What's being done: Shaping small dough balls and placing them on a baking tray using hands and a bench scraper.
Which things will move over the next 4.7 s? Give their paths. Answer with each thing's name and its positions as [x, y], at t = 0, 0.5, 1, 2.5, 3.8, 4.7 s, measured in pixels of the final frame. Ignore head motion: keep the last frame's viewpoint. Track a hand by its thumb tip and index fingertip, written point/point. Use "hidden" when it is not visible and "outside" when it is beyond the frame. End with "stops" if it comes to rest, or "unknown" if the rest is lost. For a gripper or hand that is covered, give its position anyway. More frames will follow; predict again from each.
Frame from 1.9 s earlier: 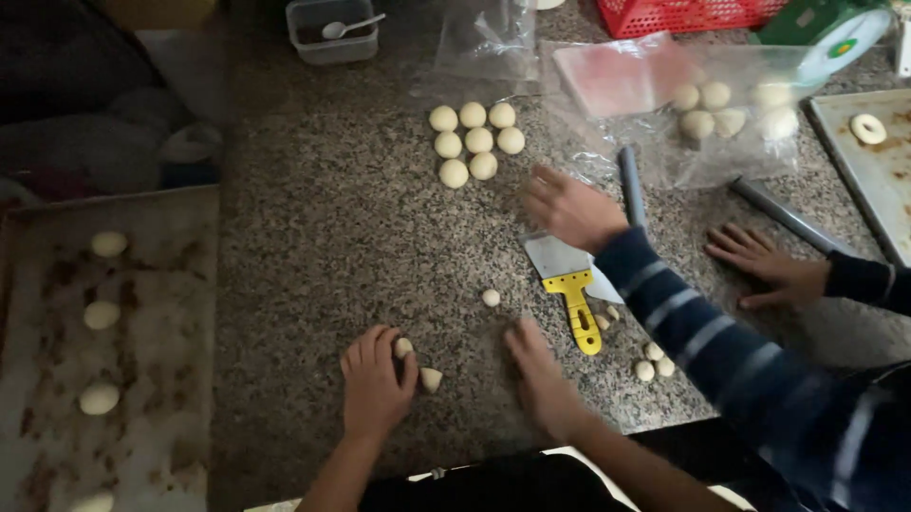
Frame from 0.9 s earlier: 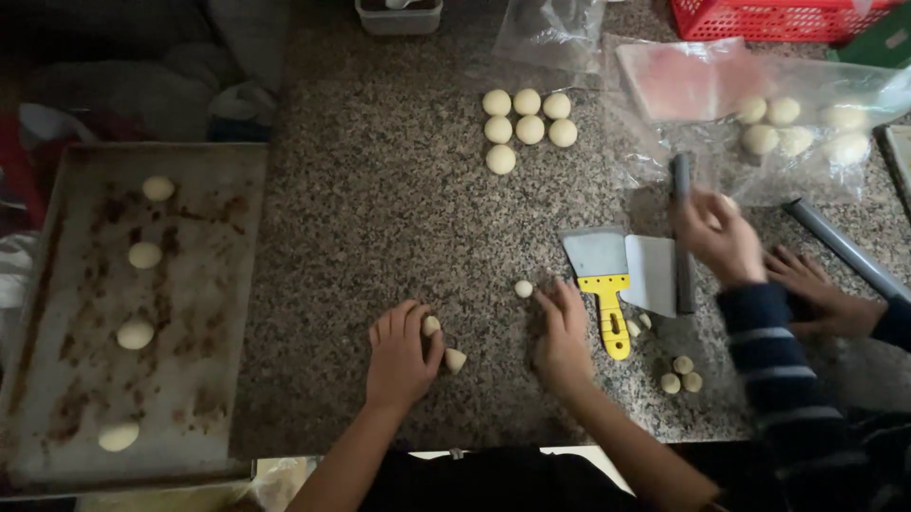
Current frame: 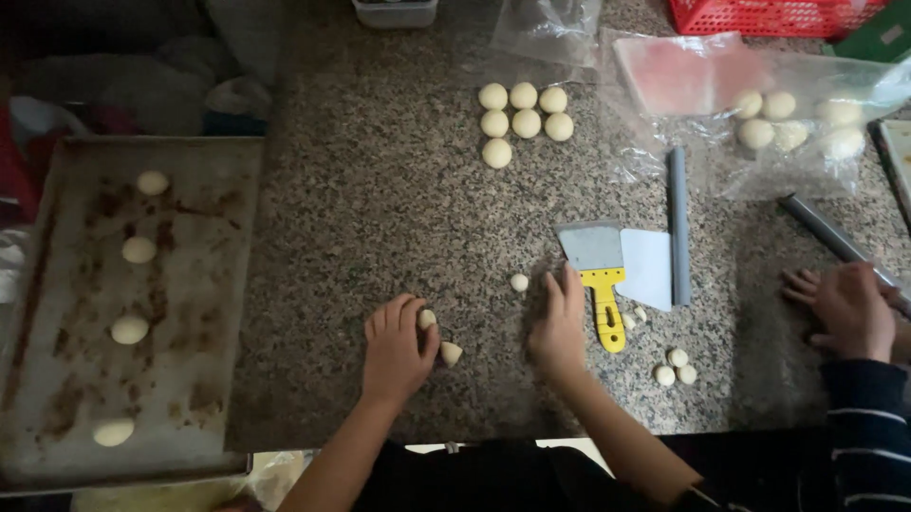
left hand: [433, 327]/[420, 304] [433, 326]/[421, 304] [435, 326]/[424, 306] [433, 326]/[424, 307] [436, 327]/[417, 339] [435, 329]/[419, 331]
right hand: [548, 324]/[546, 279] [542, 323]/[543, 278] [526, 330]/[536, 285] [512, 330]/[511, 307] [536, 346]/[543, 300] [552, 327]/[549, 276]

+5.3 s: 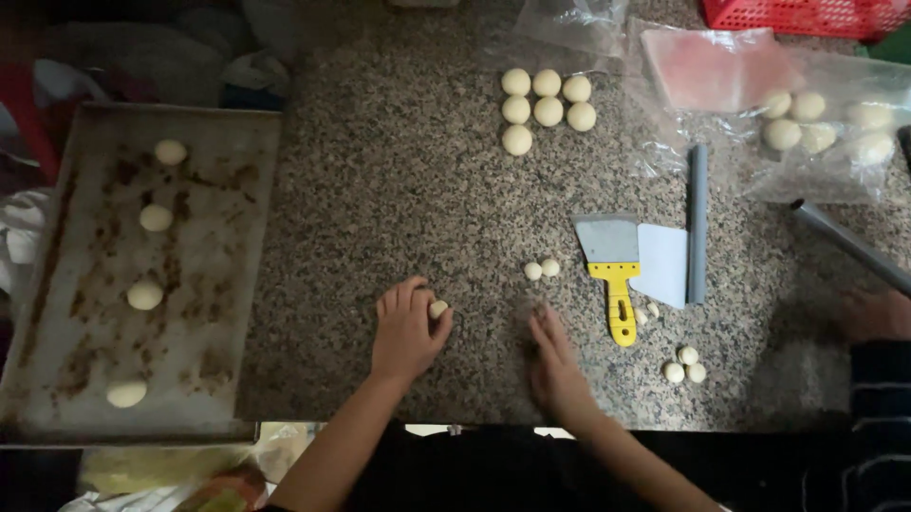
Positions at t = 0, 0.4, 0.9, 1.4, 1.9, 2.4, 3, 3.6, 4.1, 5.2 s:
left hand: [447, 310]/[430, 306] [446, 310]/[431, 306] [449, 311]/[433, 308] [448, 310]/[433, 304] [447, 312]/[432, 305] [446, 311]/[432, 306] [448, 310]/[435, 305] [445, 308]/[427, 316] [475, 288]/[459, 301] [450, 309]/[435, 301]
right hand: [540, 358]/[532, 307] [531, 345]/[526, 293] [544, 352]/[549, 302] [565, 325]/[563, 276] [552, 316]/[561, 263] [544, 333]/[549, 284] [557, 359]/[553, 313] [559, 318]/[573, 268] [559, 323]/[564, 277] [549, 347]/[565, 338]

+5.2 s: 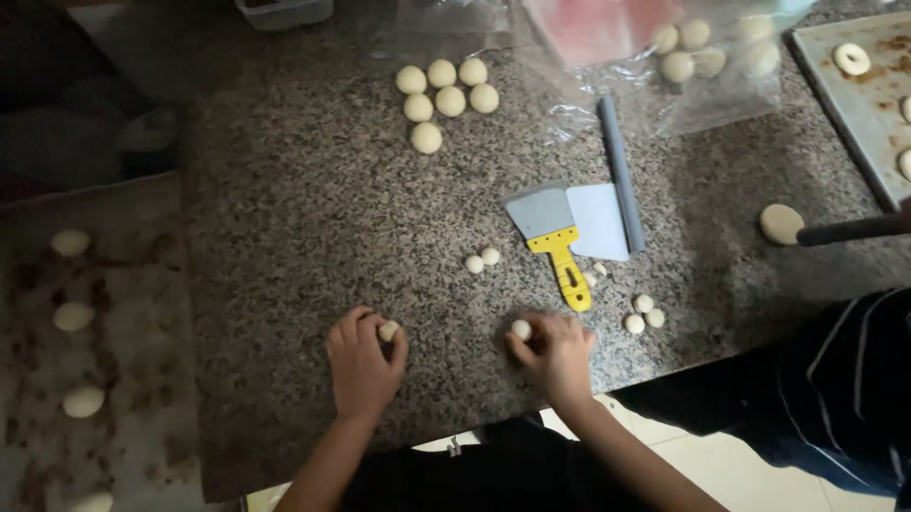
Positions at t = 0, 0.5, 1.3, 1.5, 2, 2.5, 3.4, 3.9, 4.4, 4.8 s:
small dough ball: [521, 330] [509, 285] [508, 308] hidden hidden hidden hidden hidden [511, 355] [510, 353]
right hand: [507, 338]/[521, 324] [492, 313]/[516, 285] [498, 308]/[527, 282] [489, 290]/[505, 251] [518, 297]/[518, 251] [498, 307]/[483, 261] [504, 340]/[488, 292] [509, 354]/[498, 297] [497, 382]/[540, 308] [505, 369]/[512, 337]

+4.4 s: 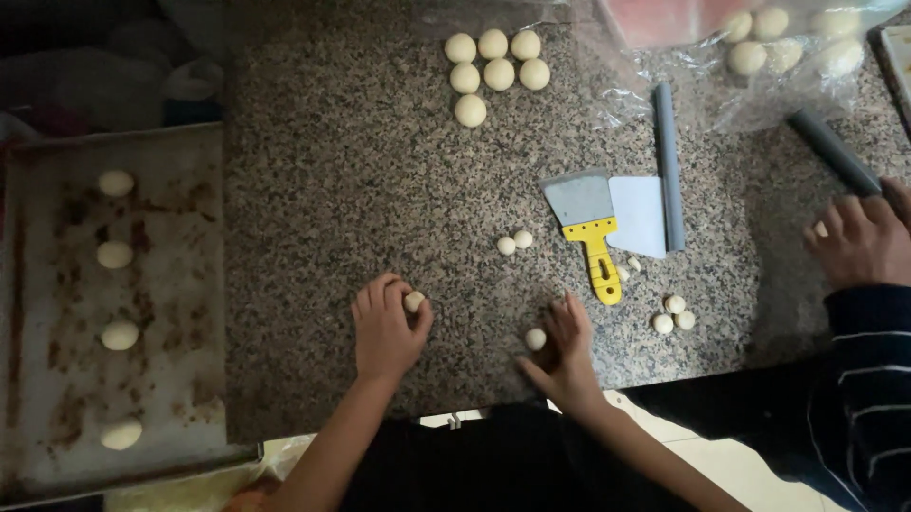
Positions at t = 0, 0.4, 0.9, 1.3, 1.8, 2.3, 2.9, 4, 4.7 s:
small dough ball: [413, 302] [413, 302] [412, 303] [414, 303] [413, 303] [454, 307] hidden hidden hidden
small dough ball: [535, 338] [534, 336] [535, 336] [539, 260] stops
left hand: [422, 303]/[408, 296] [421, 302]/[408, 295] [423, 304]/[408, 298] [422, 304]/[408, 296] [423, 304]/[408, 297] [463, 310]/[448, 305] [389, 289]/[378, 272] stops
right hand: [518, 363]/[571, 295] [527, 351]/[539, 320] [529, 352]/[542, 321] [531, 274]/[547, 261] [524, 280]/[550, 252] [524, 278]/[549, 254] [448, 324]/[419, 297] [465, 322]/[425, 301] [436, 308]/[405, 274]

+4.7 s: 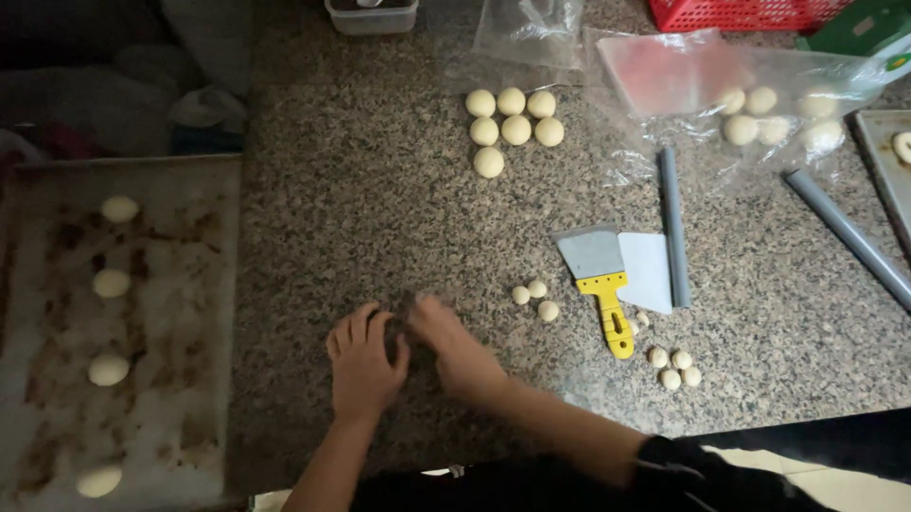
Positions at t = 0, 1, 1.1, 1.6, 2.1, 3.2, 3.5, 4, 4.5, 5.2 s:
small dough ball: hidden hidden hidden hidden hidden [458, 377] [458, 378] [401, 374] [94, 487] [138, 467]
left hand: [400, 337]/[388, 321] [401, 338]/[389, 322] [400, 338]/[388, 322] [401, 338]/[388, 319] [400, 338]/[387, 320] [406, 348]/[400, 328] [447, 402]/[467, 360] [403, 385]/[400, 370] [120, 488]/[90, 479] [152, 474]/[144, 459]
right hand: [445, 355]/[417, 320] [458, 395]/[429, 371] [459, 372]/[439, 342] [464, 354]/[446, 316] [459, 340]/[430, 303] [496, 407]/[503, 364] [501, 402]/[501, 371] [504, 404]/[496, 379] [505, 396]/[495, 369] [497, 396]/[491, 366]

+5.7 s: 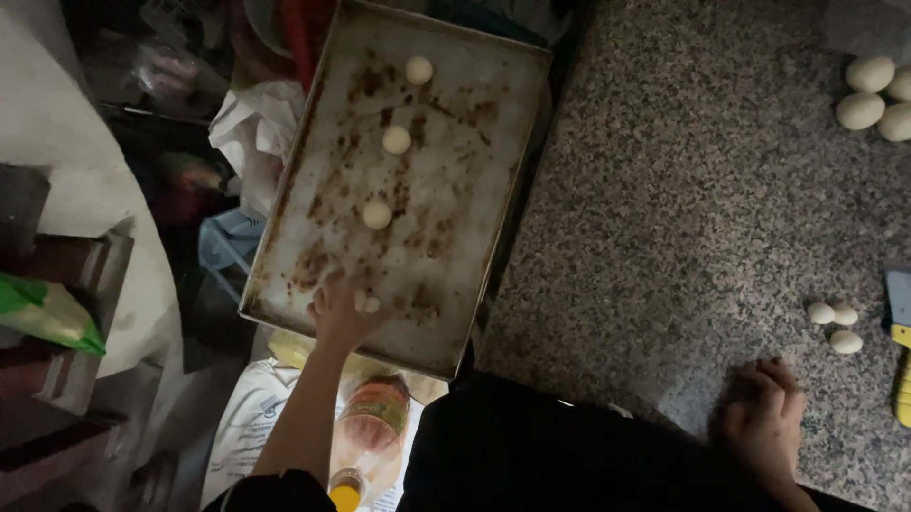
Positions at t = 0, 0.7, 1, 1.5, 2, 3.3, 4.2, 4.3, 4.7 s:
yellow-handled bench scraper: [902, 338] [902, 338] [902, 338] [902, 338] [902, 338] outside [886, 442] [875, 436] [837, 423]
small dough ball: [845, 341] [845, 341] [845, 341] [839, 337] [800, 374] [809, 384] [801, 387] [803, 386] hidden
left hand: [394, 316]/[357, 274] [387, 294]/[329, 264] [517, 254]/[483, 223] [642, 269]/[632, 242] [651, 280]/[650, 257] [813, 396]/[806, 369] [794, 394]/[788, 376] [792, 393]/[791, 377] [765, 391]/[776, 369]
right hand: [739, 401]/[748, 371] [734, 402]/[739, 372] [791, 395]/[823, 385] [816, 341]/[853, 338] [778, 397]/[816, 368] outside [866, 444]/[853, 435] [853, 443]/[844, 435] [820, 432]/[809, 415]

